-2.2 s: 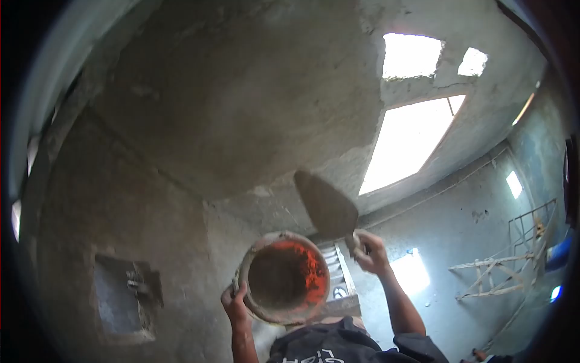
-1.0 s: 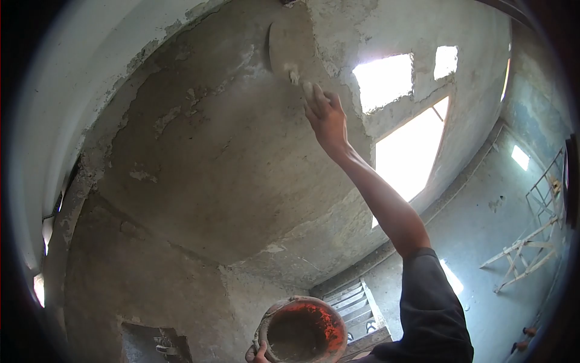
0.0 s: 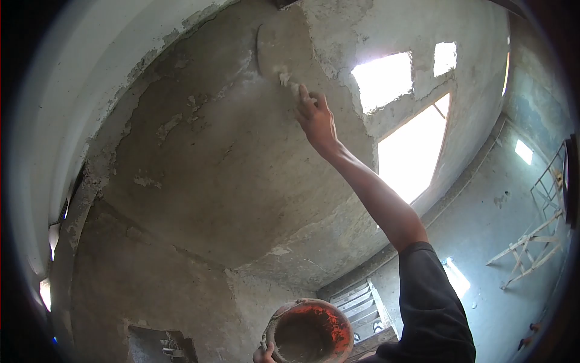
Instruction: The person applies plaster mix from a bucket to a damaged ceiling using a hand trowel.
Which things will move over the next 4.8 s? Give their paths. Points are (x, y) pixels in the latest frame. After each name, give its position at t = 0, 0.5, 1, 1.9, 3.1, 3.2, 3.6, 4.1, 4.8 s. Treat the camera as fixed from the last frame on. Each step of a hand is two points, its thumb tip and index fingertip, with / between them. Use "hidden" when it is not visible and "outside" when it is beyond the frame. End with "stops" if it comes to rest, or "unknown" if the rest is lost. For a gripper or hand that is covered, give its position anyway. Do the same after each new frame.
hand trowel: (279, 56) (298, 38) (290, 55) (300, 46) (304, 36) (303, 40) (305, 47) (272, 61) (291, 45)
right hand: (298, 112)/(300, 87) (307, 86)/(319, 66) (305, 116)/(316, 92) (330, 97)/(336, 71) (322, 70)/(335, 51) (323, 75)/(333, 52) (324, 93)/(335, 68) (297, 116)/(303, 91) (309, 97)/(316, 73)

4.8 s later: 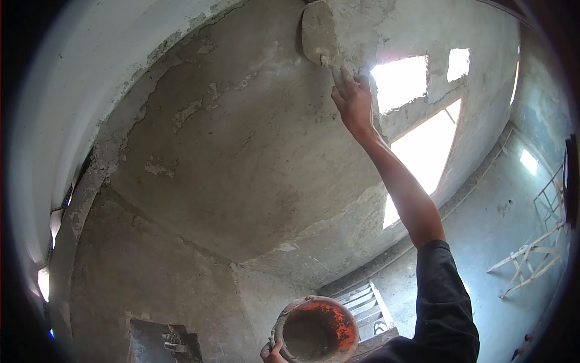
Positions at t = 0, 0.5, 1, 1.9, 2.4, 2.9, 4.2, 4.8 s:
orange plaster bucket: (315, 332) (315, 333) (316, 333) (310, 334) (300, 340) (283, 339) (267, 342) (294, 325)
hand trowel: (319, 40) (325, 41) (321, 37) (337, 213) (356, 323) (356, 333) (353, 352) (360, 152)
left hand: (281, 343)/(275, 338) (282, 344)/(276, 337) (281, 344)/(278, 338) (279, 343)/(269, 337) (268, 341)/(270, 341) (244, 333)/(247, 331) (231, 326)/(234, 325) (258, 331)/(260, 333)
right hand: (334, 92)/(342, 70) (335, 89)/(348, 69) (333, 85)/(344, 65) (369, 252)/(357, 245) (385, 346)/(383, 334) (398, 341)/(385, 331) (392, 348)/(386, 344) (376, 214)/(384, 192)

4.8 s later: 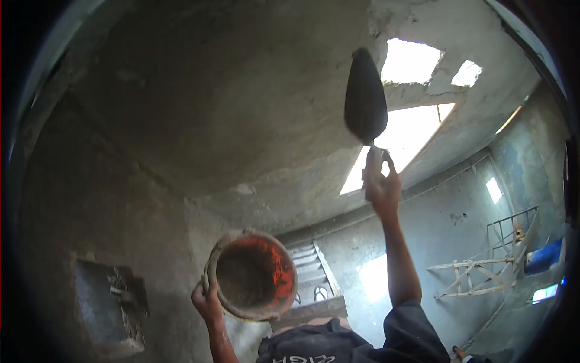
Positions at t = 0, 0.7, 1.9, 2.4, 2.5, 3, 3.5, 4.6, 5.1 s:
orange plaster bucket: (251, 276) (251, 274) (261, 266) (258, 273) (259, 273) (257, 273) (258, 273) (256, 275) (254, 281)
hand trowel: (366, 103) outside (391, 8) outside outside outside outside outside (256, 8)
left hand: (212, 279)/(213, 282) (219, 281)/(208, 278) (225, 278)/(222, 278) (226, 284)/(216, 281) (226, 284)/(218, 282) (225, 286)/(214, 284) (224, 286)/(213, 284) (224, 288)/(215, 287) (224, 292)/(221, 288)
right hand: (366, 170)/(377, 151) (429, 29)/(431, 14) (409, 52)/(415, 39) (355, 36)/(372, 25) (341, 48)/(356, 32) (360, 26)/(378, 19) (369, 32)/(388, 25) (317, 39)/(329, 20) (284, 62)/(295, 41)

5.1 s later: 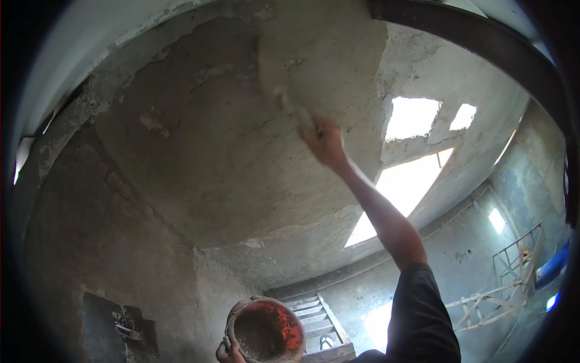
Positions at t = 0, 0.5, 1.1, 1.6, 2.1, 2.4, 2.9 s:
orange plaster bucket: (265, 332) (258, 340) (257, 356) outside outside outside (258, 343)
hand trowel: (275, 74) (294, 332) (292, 356) (275, 360) outside outside (323, 281)
left hand: (234, 341)/(231, 337) (237, 344)/(236, 353) (237, 348)/(231, 347) (229, 352)/(222, 355) (238, 353)/(232, 357) (232, 348)/(225, 353) (225, 340)/(224, 344)
right hand: (301, 132)/(310, 111) (326, 351)/(326, 338) outside/(321, 358) (304, 360)/(305, 358) outside outside (344, 324)/(339, 318)

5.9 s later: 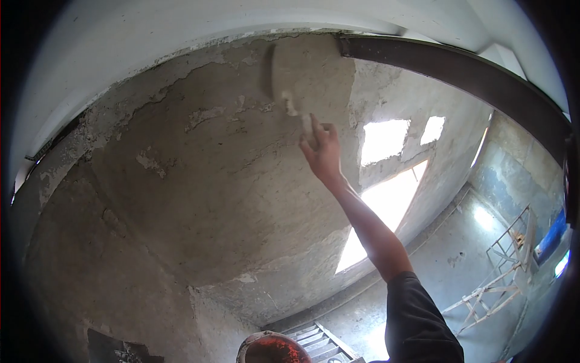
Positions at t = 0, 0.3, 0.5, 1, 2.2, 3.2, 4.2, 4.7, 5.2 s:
orange plaster bucket: hidden (274, 350) (273, 352) (271, 358) outside outside outside (283, 356) (265, 359)
hand trowel: hidden (331, 75) (288, 79) (325, 72) (203, 178) outside (310, 360) (310, 212) (308, 69)

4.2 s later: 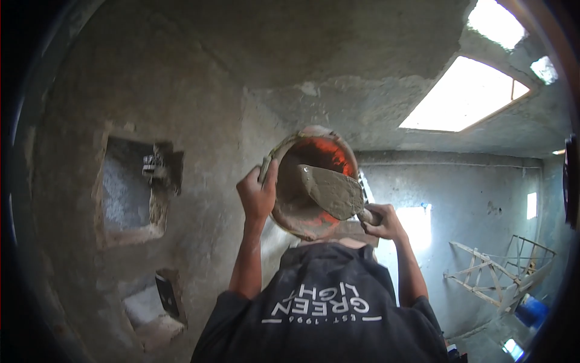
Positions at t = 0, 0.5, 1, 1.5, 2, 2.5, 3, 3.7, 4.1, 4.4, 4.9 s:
orange plaster bucket: (311, 183) (311, 173) (291, 173) (293, 168) (299, 176) (294, 175) (291, 180) (293, 185) (300, 186) (292, 184) (286, 182)
hand trowel: (335, 193) (399, 10) hidden hidden hidden hidden outside hidden hidden hidden outside
left hand: (275, 162)/(269, 178) (272, 162)/(267, 178) (258, 170)/(254, 175) (257, 173)/(255, 178) (263, 178)/(259, 178) (260, 180)/(258, 178) (259, 187)/(257, 182) (264, 192)/(262, 191) (280, 199)/(274, 197) (263, 192)/(264, 193) (259, 187)/(257, 188)
right hand: (366, 226)/(365, 214) (397, 77)/(398, 65) unknown

